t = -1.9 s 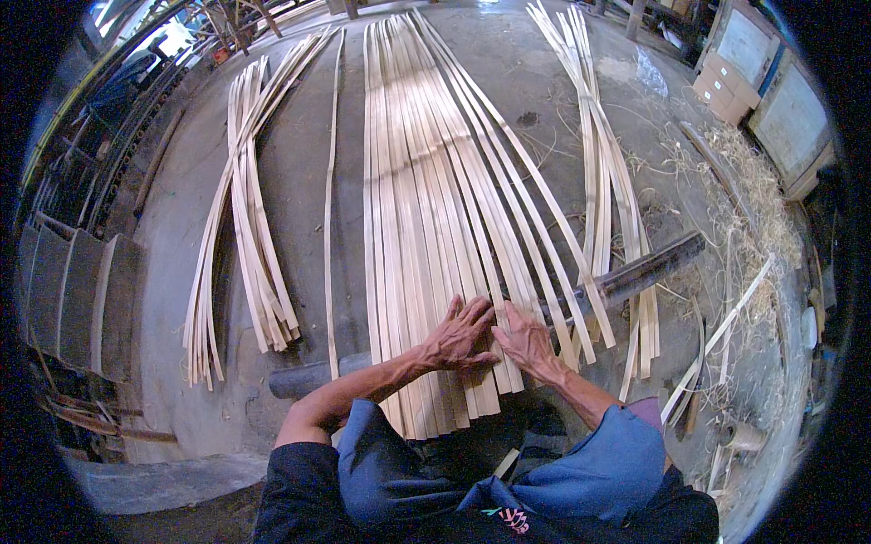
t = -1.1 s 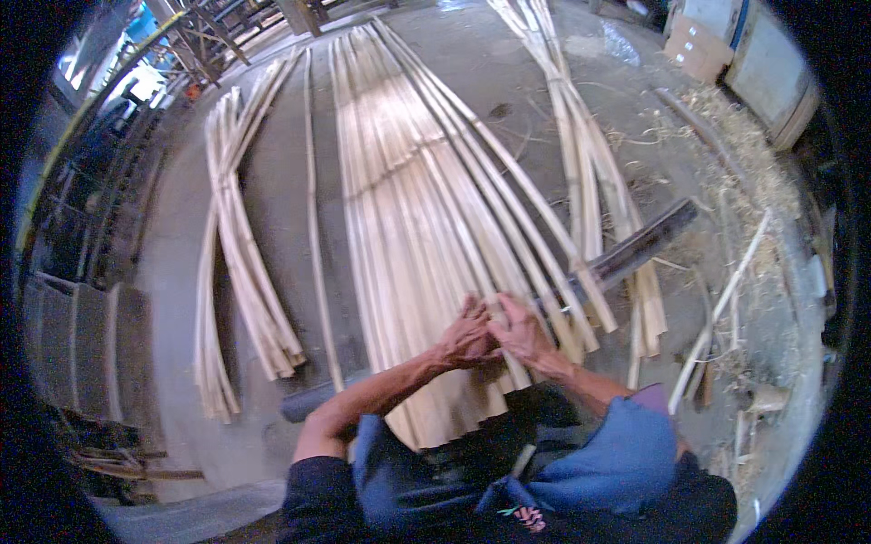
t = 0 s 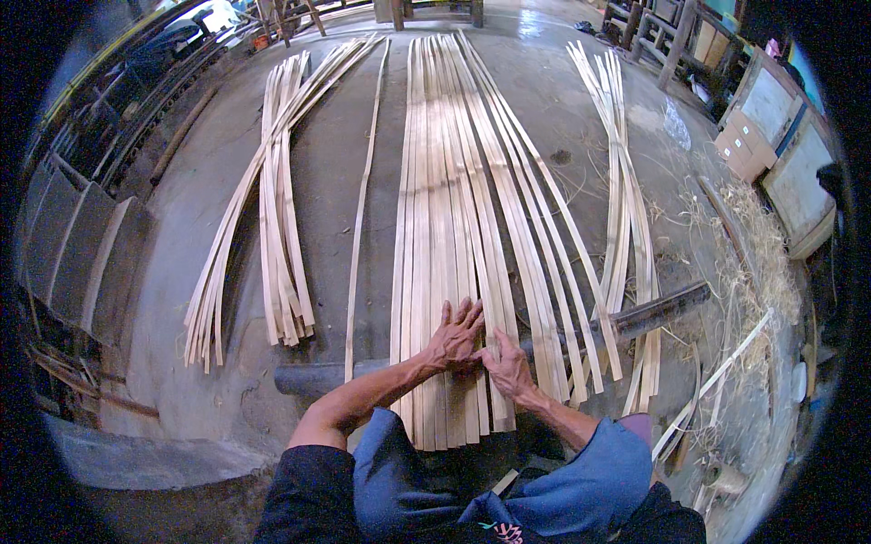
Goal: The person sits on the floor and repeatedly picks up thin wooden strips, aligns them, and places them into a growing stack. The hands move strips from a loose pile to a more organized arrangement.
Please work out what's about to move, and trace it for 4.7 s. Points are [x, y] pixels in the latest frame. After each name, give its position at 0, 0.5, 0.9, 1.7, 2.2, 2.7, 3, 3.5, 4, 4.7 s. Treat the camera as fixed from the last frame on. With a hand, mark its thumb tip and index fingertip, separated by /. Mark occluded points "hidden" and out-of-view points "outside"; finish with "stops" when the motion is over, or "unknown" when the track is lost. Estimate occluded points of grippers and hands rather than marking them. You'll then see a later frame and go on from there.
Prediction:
right hand: [483, 350]/[498, 327] [480, 357]/[497, 329] [476, 351]/[498, 323] [485, 351]/[499, 331] [487, 351]/[505, 329] [486, 357]/[503, 332] [485, 359]/[501, 332] [490, 338]/[494, 315] [499, 343]/[499, 320] [495, 354]/[502, 321]

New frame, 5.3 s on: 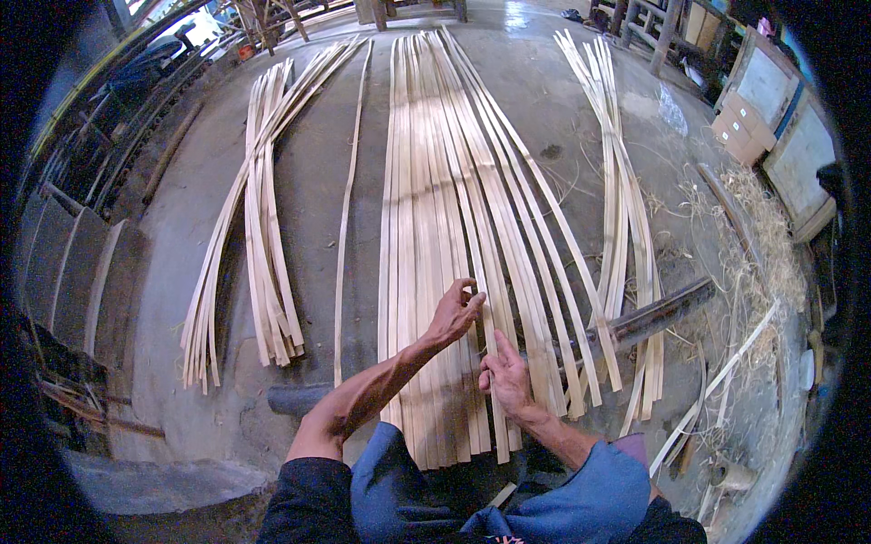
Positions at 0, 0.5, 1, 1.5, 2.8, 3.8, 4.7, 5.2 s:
long flat bamboo strip: [471, 234] [467, 230] [467, 227] [464, 221] [484, 258] [474, 275] [488, 263] [488, 263]
left hand: [481, 297]/[474, 284] [481, 354]/[479, 312] [483, 362]/[479, 320] [485, 365]/[481, 317] [475, 365]/[475, 320] [471, 357]/[468, 312] unknown
right hand: [485, 361]/[496, 333] [484, 354]/[491, 329] [485, 346]/[492, 324] [488, 342]/[499, 319] [479, 351]/[492, 340] [485, 370]/[497, 344] [509, 346]/[497, 350] [511, 349]/[497, 345]

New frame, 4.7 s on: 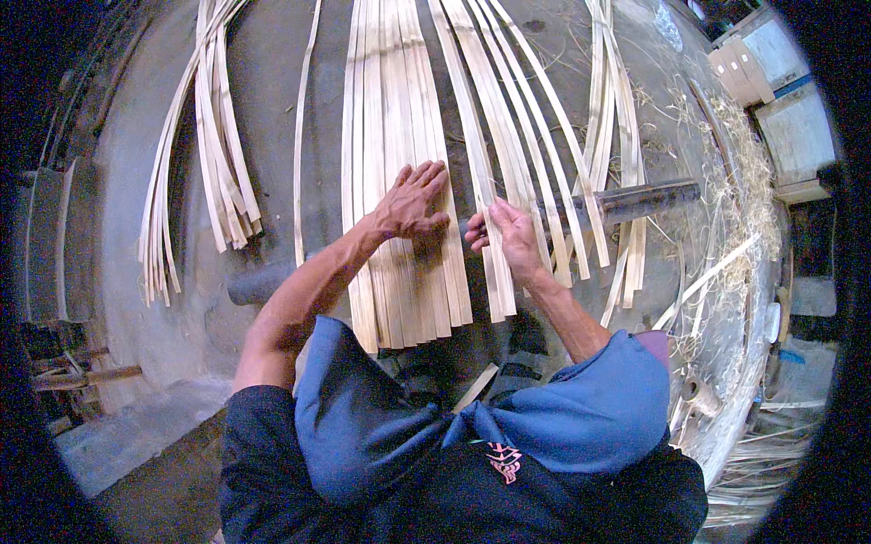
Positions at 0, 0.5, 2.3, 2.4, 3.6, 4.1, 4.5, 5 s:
long flat bamboo strip: [465, 116] [465, 116] [473, 81] [476, 81] [463, 79] [454, 81] [458, 86] [454, 96]
right hand: [490, 203]/[476, 209] [491, 208]/[475, 205] [486, 218]/[502, 187] [487, 216]/[504, 184] [478, 213]/[493, 186] [466, 224]/[481, 198] [469, 218]/[480, 197] [471, 217]/[479, 196]

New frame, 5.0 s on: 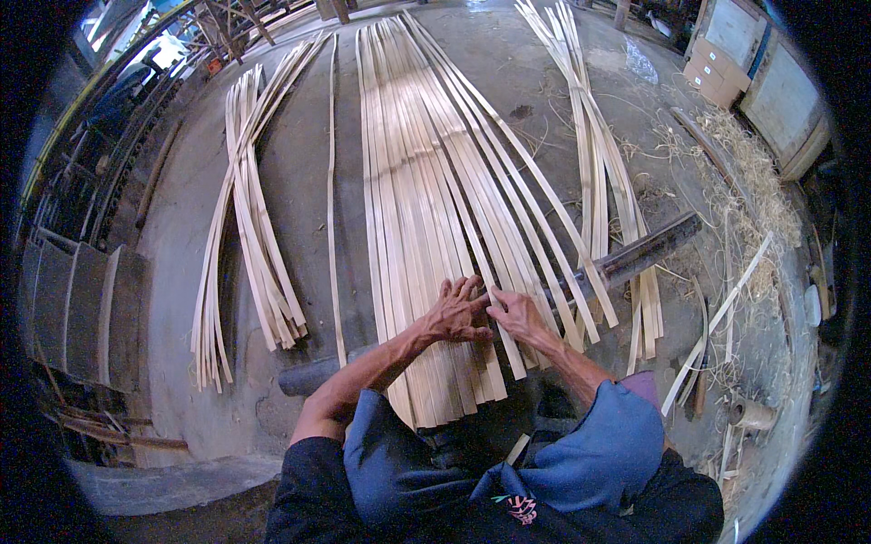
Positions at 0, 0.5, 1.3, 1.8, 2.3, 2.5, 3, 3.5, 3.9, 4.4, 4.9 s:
long flat bamboo strip: [459, 201] [455, 204] [470, 203] [473, 202] [472, 204] [470, 202] [467, 200] [468, 200] [468, 202] [474, 201] [478, 202]
left hand: [487, 334]/[488, 295] [482, 323]/[482, 281] [486, 322]/[481, 282] [500, 346]/[501, 302] [500, 350]/[492, 296] [499, 349]/[491, 295] [497, 348]/[492, 295] [494, 335]/[488, 290] [496, 332]/[489, 287] [504, 329]/[490, 286] [504, 331]/[494, 285]
right hand: [488, 308]/[493, 288] [490, 318]/[494, 301] [498, 301]/[504, 270] [503, 301]/[509, 280] [503, 304]/[509, 284] [499, 302]/[505, 283] [494, 291]/[501, 277] [500, 305]/[504, 291] [499, 309]/[500, 295] [512, 296]/[512, 281] [508, 297]/[507, 286]

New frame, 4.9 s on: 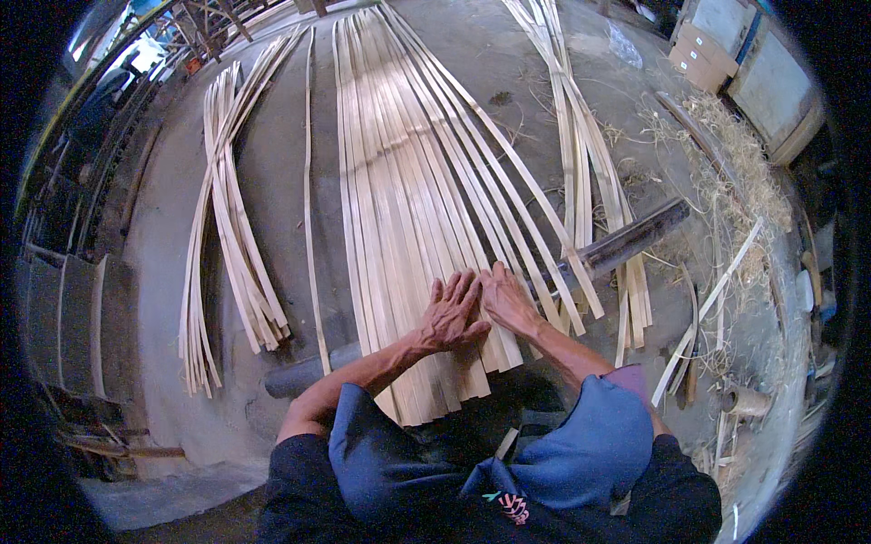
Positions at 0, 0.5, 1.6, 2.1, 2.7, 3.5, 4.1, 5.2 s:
narrow pale bamboo strip: [306, 199] [306, 199] [306, 199] [306, 199] [306, 199] [305, 188] [304, 180] [377, 219]
long flat bamboo strip: [456, 193] [428, 176] [459, 189] [519, 173] [533, 157] [523, 168] [505, 151] [505, 151]
left hand: [487, 324]/[475, 278] [494, 311]/[477, 270] [496, 320]/[491, 276] [510, 329]/[514, 287] [509, 330]/[512, 288] [506, 321]/[505, 280] [340, 294]/[313, 279] [409, 304]/[399, 286]
right hand: [490, 290]/[488, 278] [486, 298]/[491, 273] [490, 274]/[496, 254] [545, 257]/[550, 236] [584, 247]/[586, 232] [564, 256]/[568, 242] [578, 236]/[582, 218] [418, 322]/[419, 306]

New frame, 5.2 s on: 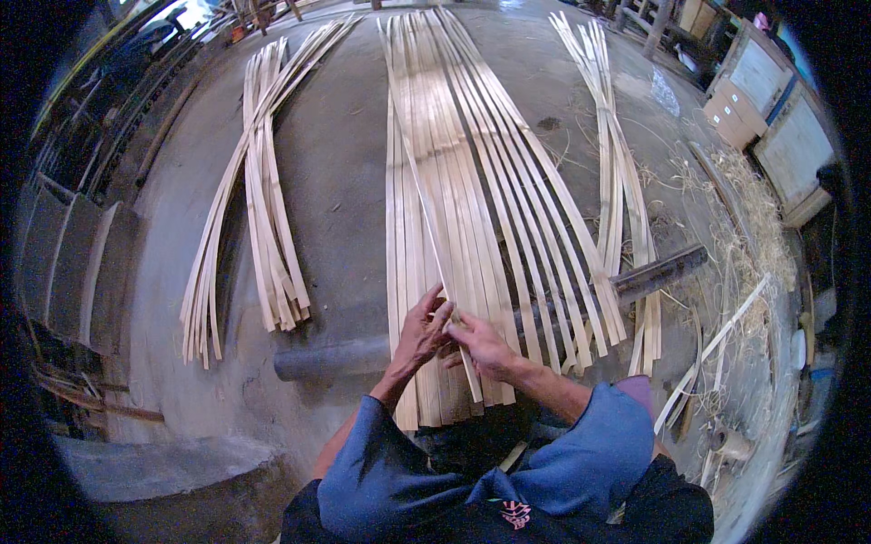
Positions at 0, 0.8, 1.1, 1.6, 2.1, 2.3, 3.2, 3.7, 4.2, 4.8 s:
narrow pale bamboo strip: [427, 215] [500, 199] [505, 196] [507, 192] [504, 192] [506, 193] [512, 199] stops
left hand: [445, 305]/[436, 286] [517, 370]/[517, 327] [515, 370]/[515, 327] [527, 372]/[526, 328] unknown
right hand: [453, 324]/[452, 309] [519, 296]/[512, 295] [515, 309]/[518, 287] [523, 300]/[530, 279] [521, 296]/[531, 273] [534, 289]/[540, 268] [561, 294]/[566, 278] [550, 300]/[556, 280] [549, 299]/[553, 289] [555, 292]/[557, 284]

